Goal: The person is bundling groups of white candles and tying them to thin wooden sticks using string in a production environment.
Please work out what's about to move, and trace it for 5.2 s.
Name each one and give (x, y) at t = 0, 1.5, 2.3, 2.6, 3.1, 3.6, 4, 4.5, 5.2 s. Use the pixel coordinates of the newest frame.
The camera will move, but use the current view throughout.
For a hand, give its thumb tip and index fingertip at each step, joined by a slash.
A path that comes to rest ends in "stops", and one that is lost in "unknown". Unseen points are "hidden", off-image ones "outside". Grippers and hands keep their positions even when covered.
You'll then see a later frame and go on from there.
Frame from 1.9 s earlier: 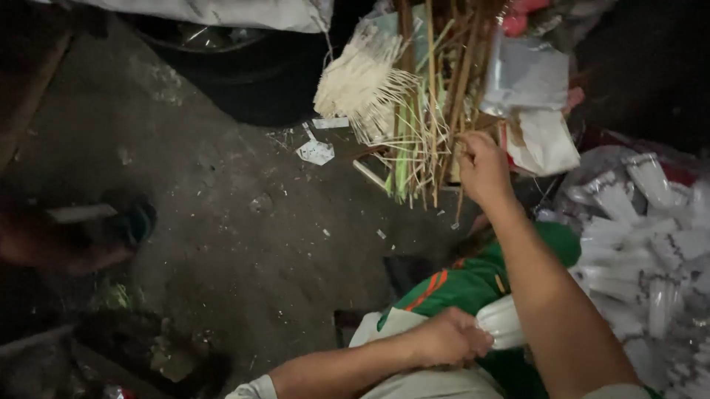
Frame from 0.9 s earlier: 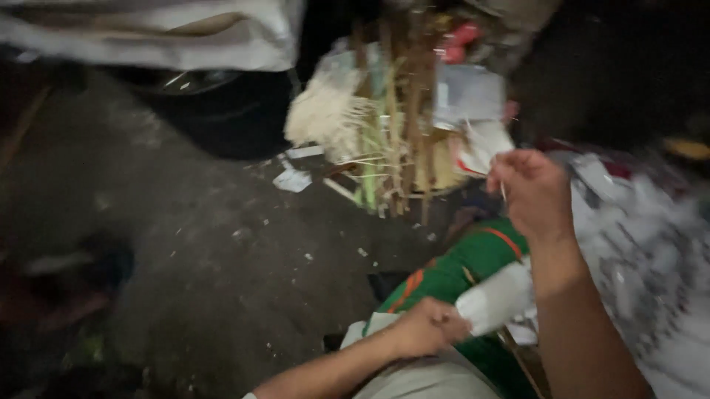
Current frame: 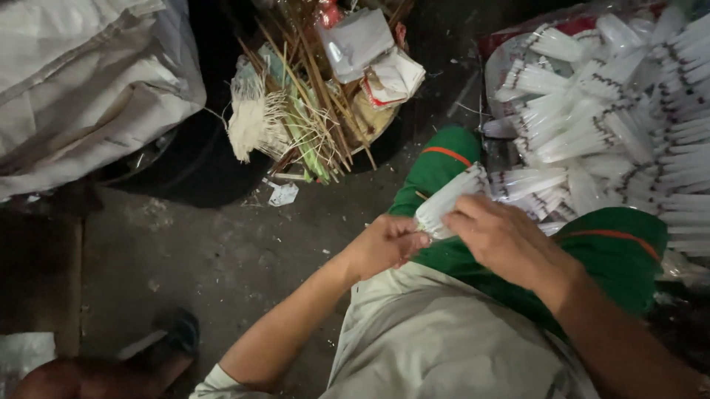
bagged bundle of white candles: (453, 199) (447, 234) (430, 237) (434, 233) (445, 229) (455, 238) (457, 229) (439, 218) (449, 238)
short white string: (428, 227) (382, 224) (419, 240) (432, 245) (451, 210) (469, 221) (464, 208) (444, 231) (458, 215)
left hand: (432, 239)/(419, 252) (401, 256)/(406, 266) (414, 245)/(415, 256) (435, 238)/(437, 207) (449, 232)/(450, 209) (460, 219)/(459, 215) (465, 213)/(458, 215) (427, 218)/(418, 226) (452, 218)/(456, 212)
right hand: (458, 225)/(457, 229) (389, 231)/(392, 231) (429, 234)/(430, 232) (448, 214)/(449, 214) (457, 199)/(458, 198) (466, 219)/(459, 214) (470, 218)/(464, 213) (465, 235)/(454, 235) (460, 222)/(450, 218)

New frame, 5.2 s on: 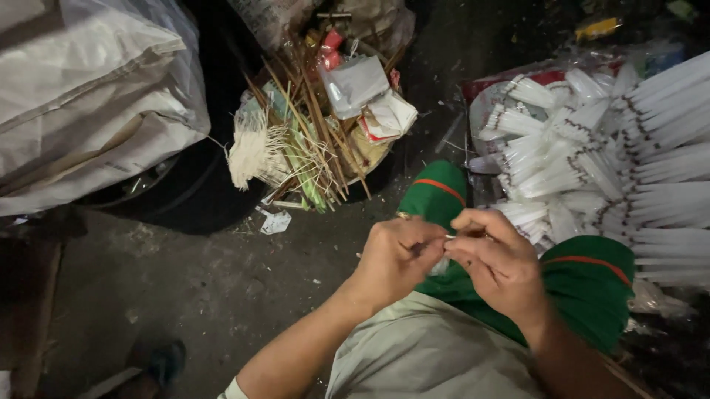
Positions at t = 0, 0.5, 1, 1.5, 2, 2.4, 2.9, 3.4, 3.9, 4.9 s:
bagged bundle of white candles: (440, 260) (443, 241) (444, 246) (436, 244) (469, 206) (525, 203) (574, 188) stops
thin wooden sticks: hidden hidden hidden hidden (482, 257) (517, 266) (540, 278) (517, 303) (574, 289) (554, 280)
short white string: (448, 238) (463, 251) (461, 241) (449, 240) hidden hidden hidden hidden hidden hidden
left hand: (443, 241)/(447, 235) (461, 247)/(457, 245) (452, 246)/(459, 238) (422, 216)/(420, 221) (447, 246)/(430, 211) (454, 235)/(445, 207) (456, 233)/(451, 207) (470, 283)/(474, 276) (487, 270)/(490, 257) (464, 263)/(470, 253)
right hand: (450, 244)/(442, 241) (465, 240)/(481, 229) (467, 239)/(459, 242) (459, 240)/(452, 245) (477, 201)/(480, 196) (519, 198)/(546, 208) (566, 217)/(573, 205) (506, 327)/(502, 311) (480, 271)/(496, 250) outside

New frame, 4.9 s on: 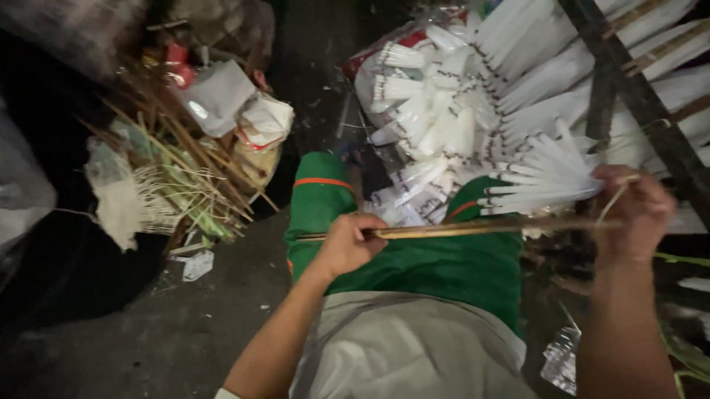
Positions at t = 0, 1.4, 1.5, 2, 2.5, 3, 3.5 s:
bundle of white candles: (544, 174) (332, 254) (333, 256) (344, 261) (352, 261) (361, 260) (362, 261)
thin wooden sticks: (457, 229) hidden hidden (391, 243) stops
left hand: (383, 240)/(385, 229) (364, 283)/(345, 283) (362, 284)/(344, 284) (365, 291)/(353, 282) (372, 291)/(359, 280) (377, 292)/(370, 271) (377, 291)/(364, 286)
right hand: (611, 182)/(612, 181) (362, 253)/(360, 218) (372, 250)/(372, 223) (371, 255)/(372, 233) (375, 256)/(369, 238) (372, 260)/(371, 235) (361, 266)/(360, 243)

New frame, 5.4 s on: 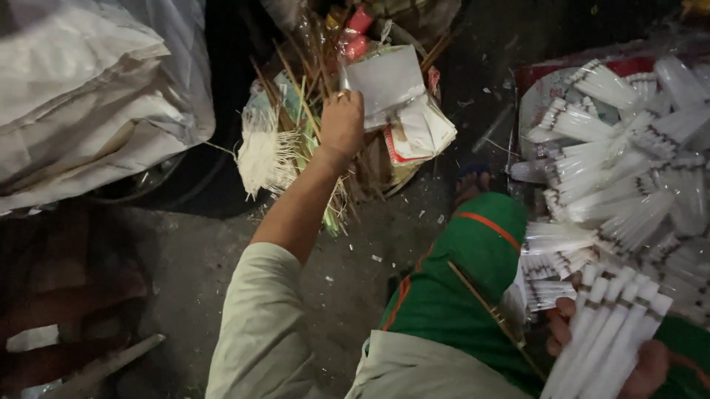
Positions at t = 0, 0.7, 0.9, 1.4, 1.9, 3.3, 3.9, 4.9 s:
bundle of white candles: (605, 338) (587, 391) (581, 388) (586, 362) (567, 361) outside (519, 391) (512, 388)
clear plastic bag: (383, 80) (328, 96) (360, 134) (536, 315) (510, 332) (526, 304) (541, 293) (499, 276)
left hand: (356, 125)/(357, 97) (299, 91)/(301, 104) (353, 157)/(364, 132) (504, 375)/(480, 364) (507, 351)/(527, 339) (469, 297)/(498, 251) (488, 343)/(544, 325) (499, 352)/(525, 349)
right hand: (647, 341)/(581, 284) outside/(565, 319) (654, 384)/(574, 315) (678, 346)/(584, 308) (635, 340)/(566, 300) outside/(544, 372) (525, 359)/(496, 332) (495, 348)/(496, 329)

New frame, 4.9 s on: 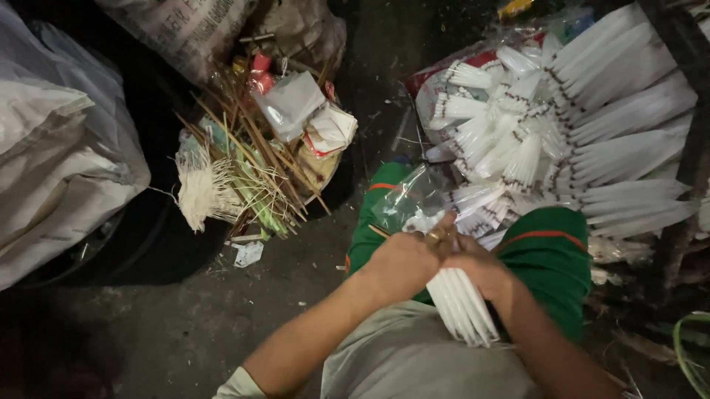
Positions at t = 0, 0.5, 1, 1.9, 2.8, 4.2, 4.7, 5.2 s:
bundle of white candles: (453, 286) (392, 240) (412, 222) (403, 205) (388, 243) (401, 217) (393, 224) (383, 241)
clear plastic bag: (414, 203) (398, 214) (415, 201) (394, 173) (392, 225) (404, 230) (391, 231) (381, 247)
left hand: (430, 256)/(446, 245) (389, 251)/(387, 216) (388, 246)/(387, 164) (404, 245)/(389, 215) (407, 271)/(400, 241) (417, 240)/(420, 239) (402, 263)/(400, 278) (375, 271)/(359, 297)
right hand: (434, 264)/(432, 253) (424, 238)/(415, 224) (457, 190)/(447, 159) (397, 254)/(396, 229) (383, 274)/(388, 229) (419, 274)/(407, 279) (369, 335)/(383, 339) (290, 209)/(284, 207)

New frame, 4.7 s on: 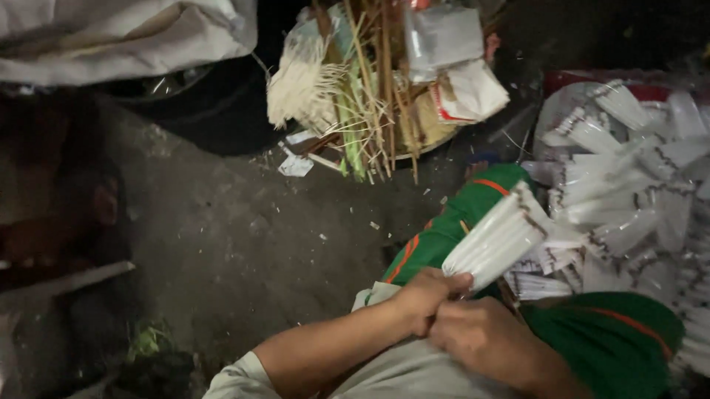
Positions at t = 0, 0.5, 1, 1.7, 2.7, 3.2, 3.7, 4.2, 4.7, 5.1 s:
bundle of white candles: (497, 241) (468, 247) (463, 256) (494, 247) (489, 273) (501, 257) (495, 281) (509, 264) (484, 282) (487, 286)
clear plastic bag: (490, 246) (462, 251) (457, 259) (488, 245) (486, 272) (494, 258) (492, 281) (505, 265) (483, 284) (486, 290)
short white string: hidden hidden (351, 131) (535, 258) (431, 237) (447, 285) (442, 245) (473, 296) (472, 296) (523, 292)
left hand: (470, 276)/(461, 289) (442, 270)/(413, 284) (441, 282)/(423, 294) (465, 236)/(455, 257) (439, 279)/(442, 285) (457, 266)/(442, 273) (450, 282)/(448, 293) (471, 275)/(476, 282) (458, 285)/(465, 295) (471, 302)/(482, 309)
right hand: (428, 342)/(437, 352) (390, 161)/(384, 155) (369, 131)/(369, 132) (548, 259)/(538, 261) (453, 244)/(451, 247) (450, 288)/(444, 287) (440, 249)/(432, 253) (485, 297)/(481, 298) (478, 317)/(484, 301) (501, 291)/(505, 297)

